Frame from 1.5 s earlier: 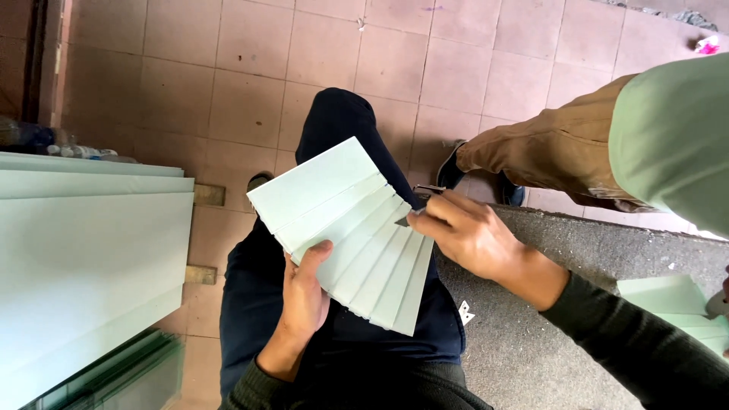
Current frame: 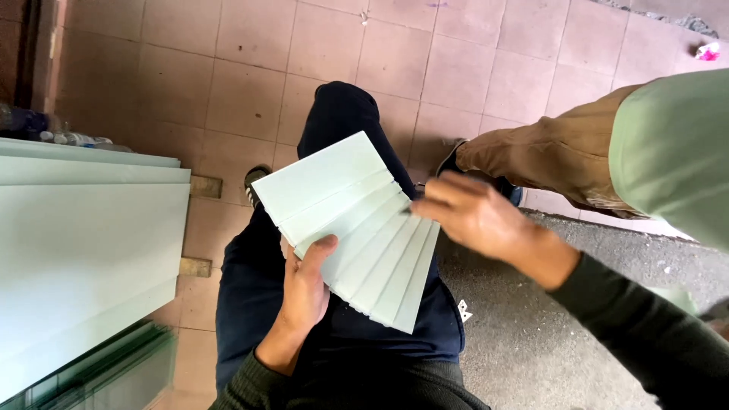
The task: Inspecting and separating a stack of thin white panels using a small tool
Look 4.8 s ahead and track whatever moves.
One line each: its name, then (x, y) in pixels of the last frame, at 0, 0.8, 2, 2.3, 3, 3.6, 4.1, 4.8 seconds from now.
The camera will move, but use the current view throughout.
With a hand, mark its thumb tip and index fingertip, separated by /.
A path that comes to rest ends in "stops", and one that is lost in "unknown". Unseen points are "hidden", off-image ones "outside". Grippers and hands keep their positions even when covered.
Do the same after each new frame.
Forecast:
small metal blade: (412, 210) (426, 196) (424, 192) (425, 186) (476, 143) (443, 213) (389, 266) (399, 244)
left hand: (329, 237)/(315, 210) (331, 232)/(318, 213) (331, 235)/(313, 213) (334, 236)/(315, 212) (335, 235)/(316, 212) (342, 227)/(320, 214) (344, 250)/(328, 224) (354, 241)/(326, 227)
right hand: (435, 203)/(424, 218) (441, 190)/(440, 207) (420, 196)/(427, 206) (421, 192)/(435, 205) (466, 149)/(469, 160) (458, 222)/(440, 208) (403, 272)/(395, 269) (414, 250)/(405, 258)

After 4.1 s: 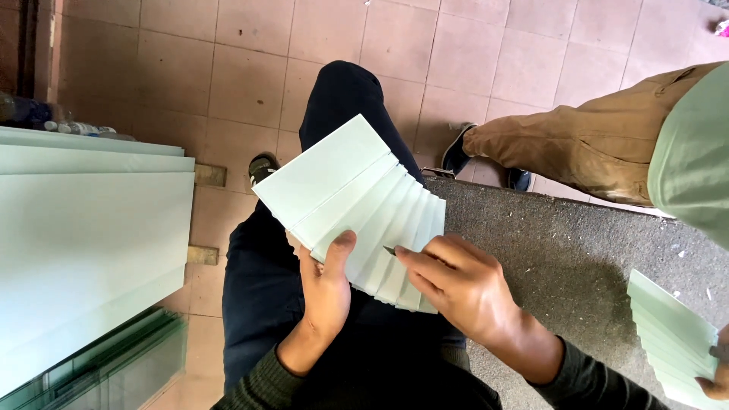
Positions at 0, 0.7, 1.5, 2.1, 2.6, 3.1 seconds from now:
small metal blade: (394, 252) (405, 229) (405, 237) (441, 204) (437, 216) (408, 253)
left hand: (348, 236)/(331, 210) (358, 227)/(329, 213) (356, 223)/(331, 213) (356, 225)/(332, 216) (354, 223)/(331, 212) (345, 231)/(331, 207)
right hand: (409, 257)/(400, 255) (420, 236)/(410, 244) (418, 244)/(415, 255) (439, 212)/(444, 225) (445, 209)/(441, 211) (429, 248)/(415, 248)

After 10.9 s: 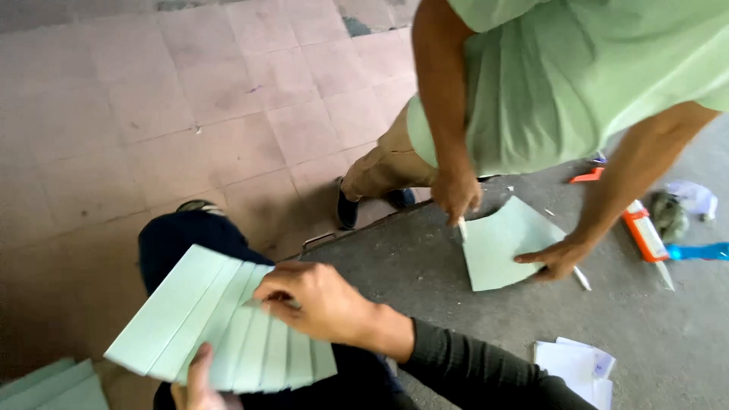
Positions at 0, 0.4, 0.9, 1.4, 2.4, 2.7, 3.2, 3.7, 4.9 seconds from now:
fanned stack of white panels: (222, 325) (232, 324) (238, 321) (234, 327) (239, 287) (266, 295) (241, 320) stops
small metal blade: (255, 301) (265, 305) (264, 344) (275, 311) (296, 257) (302, 241) (281, 267) (284, 275) (313, 285)
left hand: (211, 344)/(198, 329) (210, 346)/(200, 328) (222, 343)/(204, 322) (220, 346)/(204, 323) (285, 305)/(284, 296) (253, 318)/(241, 311) (226, 344)/(221, 329) stops
right hand: (269, 300)/(261, 299) (277, 304)/(269, 304) (285, 332)/(265, 337) (297, 306)/(271, 315) (283, 279)/(278, 274) (309, 236)/(307, 237) (285, 271)/(291, 273) (285, 282)/(296, 281) (287, 268)/(301, 283)

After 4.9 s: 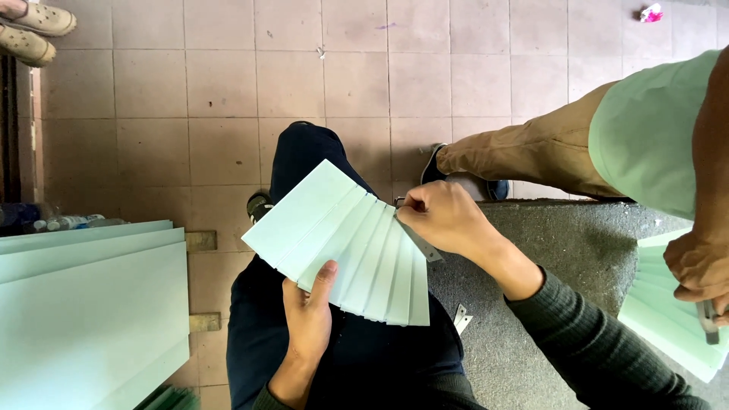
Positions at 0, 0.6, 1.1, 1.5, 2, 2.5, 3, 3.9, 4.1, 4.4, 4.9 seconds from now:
small metal blade: (419, 239) (419, 249) (418, 239) (374, 266) (371, 260) (369, 266) (377, 256) (380, 246) (384, 246) (372, 263) (388, 241)
right hand: (399, 214)/(408, 233) (397, 225)/(408, 241) (412, 227)/(410, 232) (383, 255)/(378, 260) (382, 256)/(383, 268) (384, 260)/(382, 274) (386, 251)/(385, 267) (387, 253)/(381, 249) (389, 258)/(384, 237) (381, 262)/(378, 264) (388, 244)/(390, 242)

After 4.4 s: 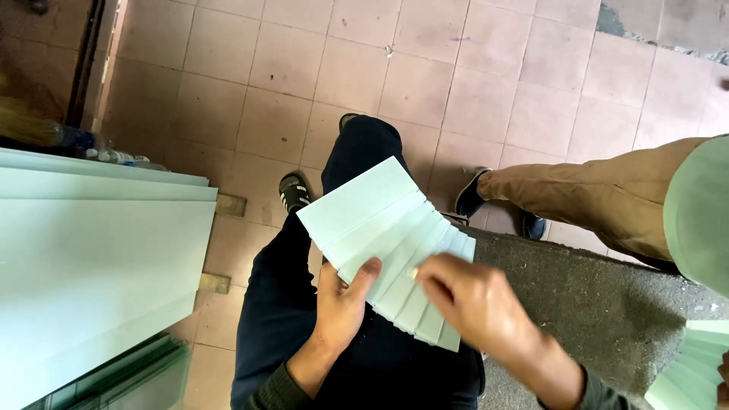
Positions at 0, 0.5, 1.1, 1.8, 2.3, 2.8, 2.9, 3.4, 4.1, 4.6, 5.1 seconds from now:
small metal blade: (418, 273) (440, 256) (417, 280) (428, 284) (418, 276) (422, 288) (428, 278) (421, 285) (398, 298) (405, 287) (401, 292)
left hand: (376, 260)/(380, 243) (378, 259)/(378, 247) (378, 256)/(381, 241) (379, 264)/(378, 252) (384, 262)/(381, 259) (382, 262)/(381, 254) (382, 262)/(381, 253) (383, 262)/(381, 251) (380, 261)/(381, 257) (378, 264)/(380, 260) (375, 263)/(378, 268)
right hand: (428, 275)/(425, 276) (440, 258)/(442, 257) (419, 273)/(423, 282) (428, 270)/(437, 283) (422, 271)/(432, 286) (423, 272)/(430, 285) (425, 268)/(434, 282) (422, 267)/(430, 283) (401, 289)/(406, 302) (403, 289)/(409, 303) (397, 297)/(415, 309)

